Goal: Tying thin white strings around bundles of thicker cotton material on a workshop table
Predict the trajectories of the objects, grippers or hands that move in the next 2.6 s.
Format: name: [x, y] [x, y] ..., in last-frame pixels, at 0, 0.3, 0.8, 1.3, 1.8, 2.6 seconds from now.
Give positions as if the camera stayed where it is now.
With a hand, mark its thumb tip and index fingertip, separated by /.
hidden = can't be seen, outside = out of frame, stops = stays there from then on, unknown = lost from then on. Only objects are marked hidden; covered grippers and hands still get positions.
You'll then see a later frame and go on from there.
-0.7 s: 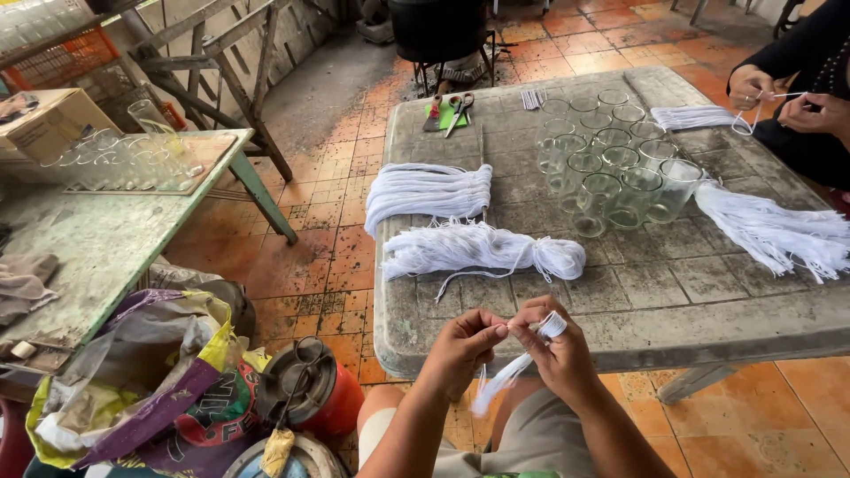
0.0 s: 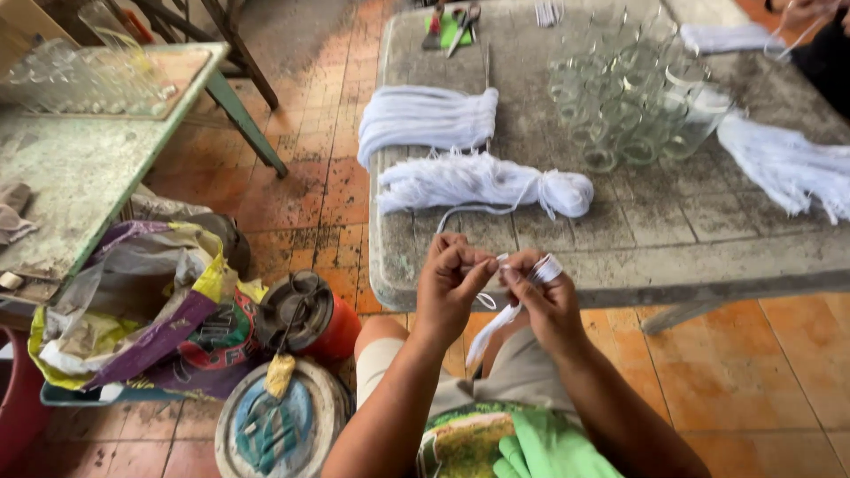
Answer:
thin bunch of white strings: [510, 311] [560, 282] [548, 296] [572, 307] [698, 266] [640, 237]
left hand: [491, 263]/[487, 260] [507, 271]/[510, 271] [511, 274]/[510, 269] [553, 294]/[551, 293] [557, 273]/[569, 262] [562, 193]/[555, 190]
right hand: [507, 272]/[507, 274] [526, 270]/[526, 268] [552, 266]/[545, 274] [528, 315]/[542, 262] [763, 233]/[774, 220] [569, 198]/[573, 169]

